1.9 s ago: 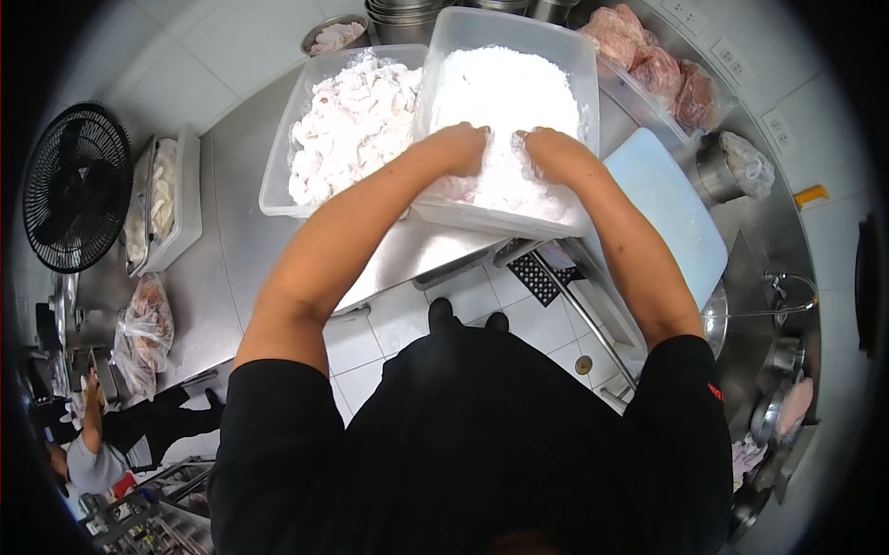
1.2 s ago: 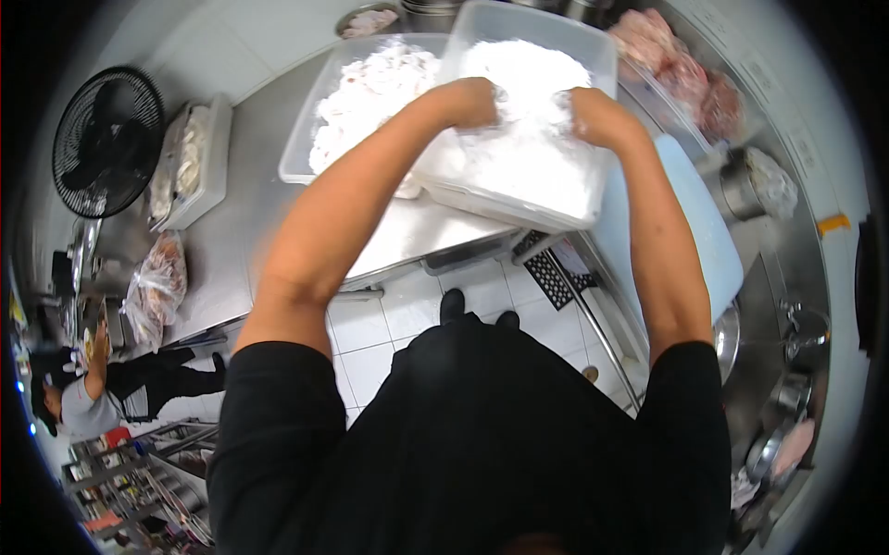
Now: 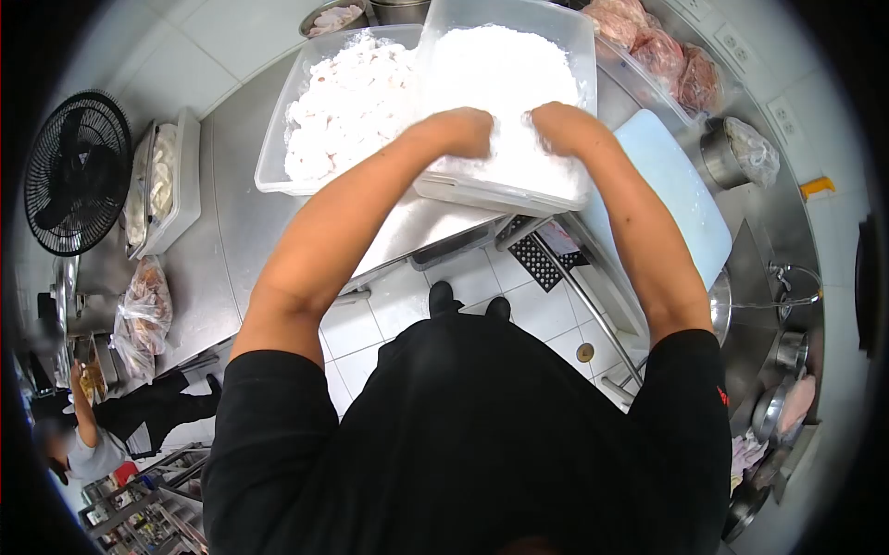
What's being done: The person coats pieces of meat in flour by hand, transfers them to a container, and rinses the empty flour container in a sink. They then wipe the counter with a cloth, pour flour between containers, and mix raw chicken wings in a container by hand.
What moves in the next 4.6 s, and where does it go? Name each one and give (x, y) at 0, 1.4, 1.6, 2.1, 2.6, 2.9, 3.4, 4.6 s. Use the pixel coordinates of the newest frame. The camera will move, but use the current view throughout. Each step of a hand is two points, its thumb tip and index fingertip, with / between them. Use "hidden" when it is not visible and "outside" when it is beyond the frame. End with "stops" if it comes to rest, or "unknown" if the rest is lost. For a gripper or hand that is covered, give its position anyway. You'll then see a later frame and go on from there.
left hand: (480, 145)/(476, 136) (741, 285)/(750, 261) (748, 326)/(752, 320) (761, 289)/(760, 294) (771, 291)/(771, 298) (774, 291)/(774, 300) (774, 301)/(771, 306) (768, 294)/(768, 297)
right hand: (548, 133)/(540, 127) (747, 304)/(746, 297) (758, 302)/(754, 299) (769, 299)/(768, 288) (771, 294)/(765, 285) (775, 287)/(771, 279) (767, 300)/(762, 295) (774, 306)/(770, 300)

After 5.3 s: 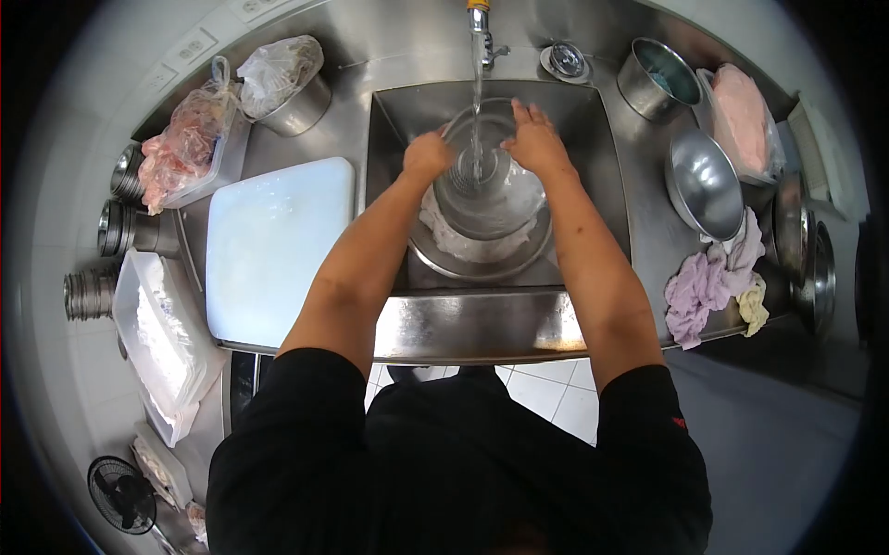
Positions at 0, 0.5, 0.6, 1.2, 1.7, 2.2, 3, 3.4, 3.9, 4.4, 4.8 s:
perforated steel colander: (489, 173) (460, 155) (475, 152) (514, 162) (490, 162) (472, 187) (590, 149) (653, 176) (655, 181) (747, 162) (814, 150)
steel mixing bowl: (704, 185) (704, 185) (704, 185) (704, 185) (705, 187) (645, 170) (585, 150) (639, 191) (647, 177) (732, 153) (801, 125)
nested small steel bowls: hidden hidden hidden hidden hidden hidden (824, 293) (824, 293) (821, 293) (832, 275) hidden
left hand: (449, 152)/(450, 134) (418, 142)/(421, 114) (440, 128)/(447, 100) (506, 97)/(516, 85) (427, 147)/(426, 146) (411, 175)/(417, 149) (500, 168)/(505, 147) (607, 210)/(612, 204) (634, 166)/(603, 145) (718, 101)/(741, 84) (805, 99)/(789, 62)
right hand: (509, 133)/(520, 103) (474, 116)/(460, 98) (488, 115)/(472, 96) (560, 143)/(568, 120) (720, 218)/(734, 243) (688, 223)/(718, 208) (722, 148)/(748, 102) (822, 270)/(832, 276) (806, 275)/(807, 275) (837, 268)/(836, 275) unknown

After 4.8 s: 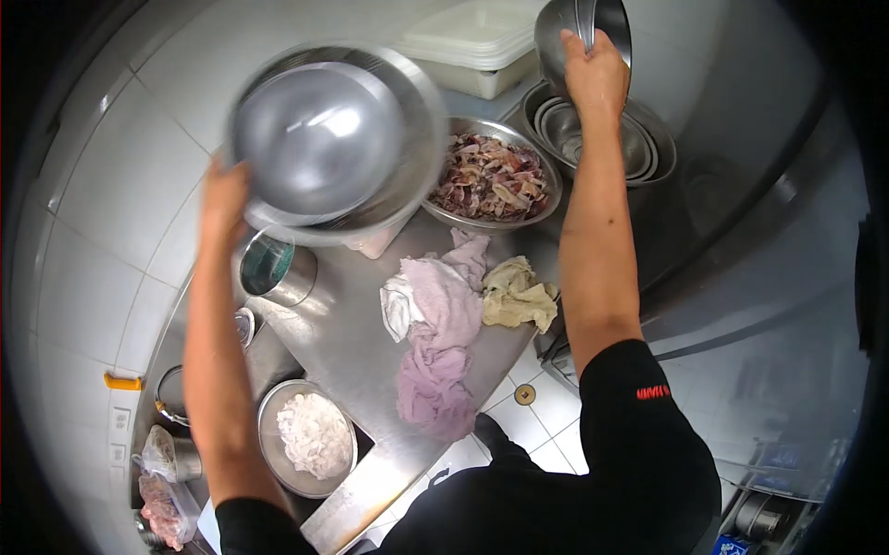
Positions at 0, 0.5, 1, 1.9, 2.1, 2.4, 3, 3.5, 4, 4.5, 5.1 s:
perforated steel colander: (336, 142) (578, 129) (592, 135) hidden hidden hidden hidden hidden hidden hidden hidden
steel mixing bowl: (317, 143) (575, 126) (580, 104) hidden hidden hidden hidden hidden hidden hidden hidden
nested small steel bowls: (583, 42) (633, 94) (609, 132) hidden hidden hidden hidden hidden hidden hidden hidden
left hand: (248, 165)/(229, 153) (569, 134)/(550, 121) (254, 383)/(249, 354) outside outside outside outside outside unknown
right hand: (567, 36)/(582, 45) (601, 75)/(613, 87) (535, 125)/(544, 104) (218, 372)/(208, 364) (223, 371)/(210, 365) (250, 350)/(238, 342) outside outside unknown

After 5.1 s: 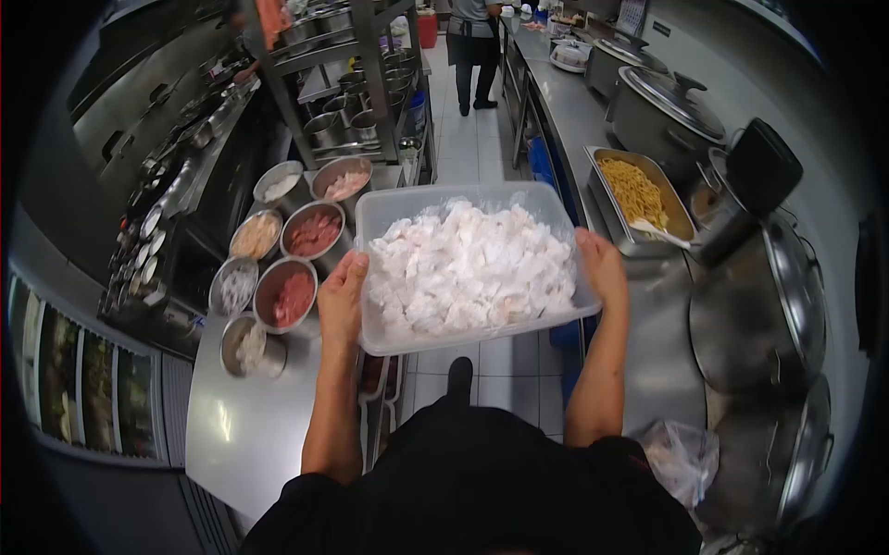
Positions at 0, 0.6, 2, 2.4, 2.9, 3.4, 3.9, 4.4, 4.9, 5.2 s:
clear plastic tub of floured meat: (472, 268) (504, 88) (500, 84) (466, 70) (426, 85) (430, 86) (418, 88) (430, 76) stops
left hand: (363, 259)/(366, 252) (446, 77)/(446, 83) (463, 62)/(455, 67) (412, 60)/(412, 76) (362, 74)/(349, 90) (384, 76)/(365, 86) (410, 87)/(395, 90) (492, 66)/(481, 65) (489, 74)/(479, 68) (487, 73)/(477, 67)
right hand: (582, 237)/(581, 236) (559, 69)/(562, 75) (550, 69)/(547, 68) (507, 56)/(502, 57) (463, 74)/(460, 75) (466, 77)/(463, 77) (490, 69)/(484, 64) (506, 67)/(498, 65) (496, 34)/(490, 35) (478, 28)/(474, 25)

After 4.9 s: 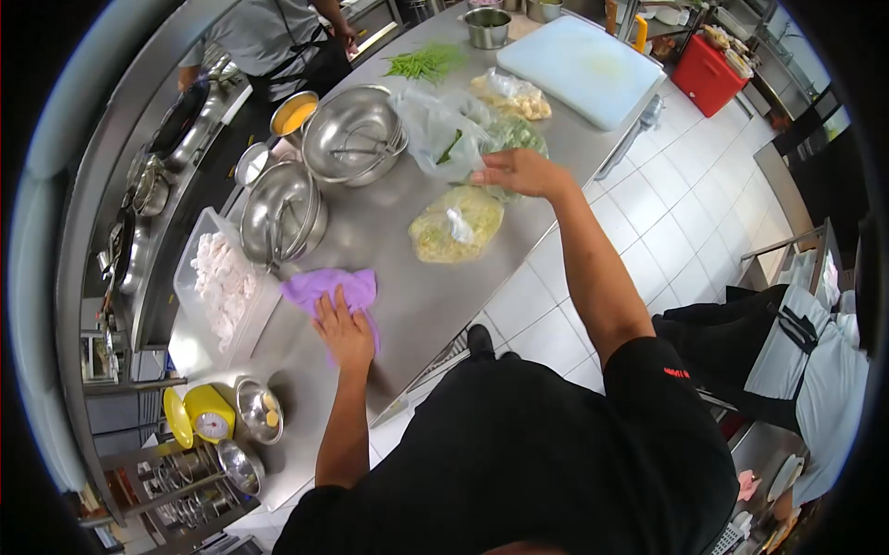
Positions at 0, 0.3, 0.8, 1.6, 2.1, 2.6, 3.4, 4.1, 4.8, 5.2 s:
purple cleaning cloth: (338, 298) (335, 292) (361, 306) (339, 323) (325, 321) (294, 380) (281, 417) outside hidden hidden
left hand: (358, 312)/(339, 288) (352, 310)/(332, 287) (379, 306)/(366, 289) (372, 514)/(369, 505) (308, 522)/(307, 512) (315, 522)/(318, 511) (324, 552)/(320, 535) outside outside outside/(155, 548)
right hand: (489, 163)/(498, 146) (514, 92)/(528, 72) (520, 82)/(514, 68) (343, 339)/(325, 319) (317, 296)/(316, 277) (294, 391)/(284, 380) (262, 377)/(260, 359) outside (198, 554)/(196, 552) (186, 530)/(182, 524)

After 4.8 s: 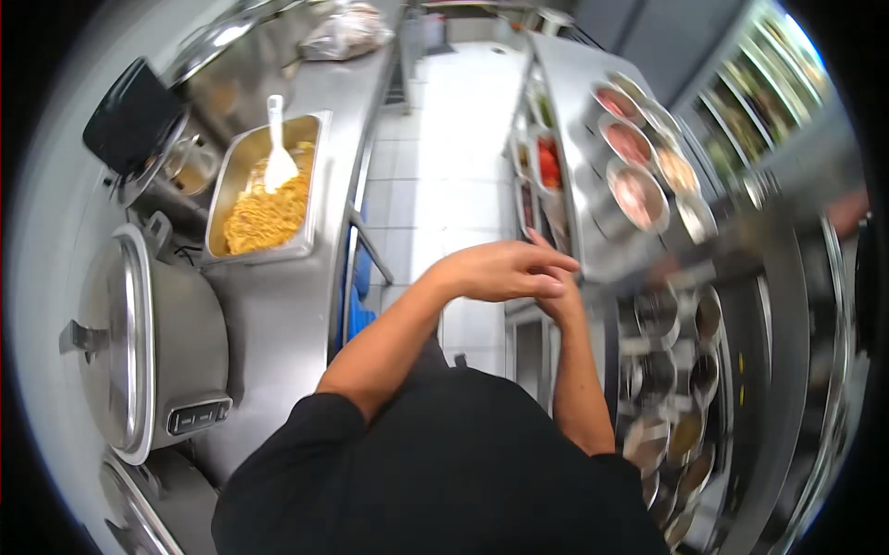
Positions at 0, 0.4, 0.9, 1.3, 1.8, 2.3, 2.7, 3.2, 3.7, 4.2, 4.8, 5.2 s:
left hand: (561, 292)/(574, 267) (555, 54)/(563, 57) (456, 3)/(455, 4) outside outside outside outside outside (561, 18)/(558, 29) (592, 63)/(590, 79) (700, 243)/(692, 261) (695, 325)/(688, 333)
right hand: (529, 270)/(529, 246) (565, 207)/(575, 198) (522, 60)/(521, 62) (487, 20)/(488, 25) (526, 28)/(531, 36) outside outside outside (500, 21)/(492, 31) (525, 99)/(520, 118) (611, 352)/(599, 366) (639, 461)/(617, 469)

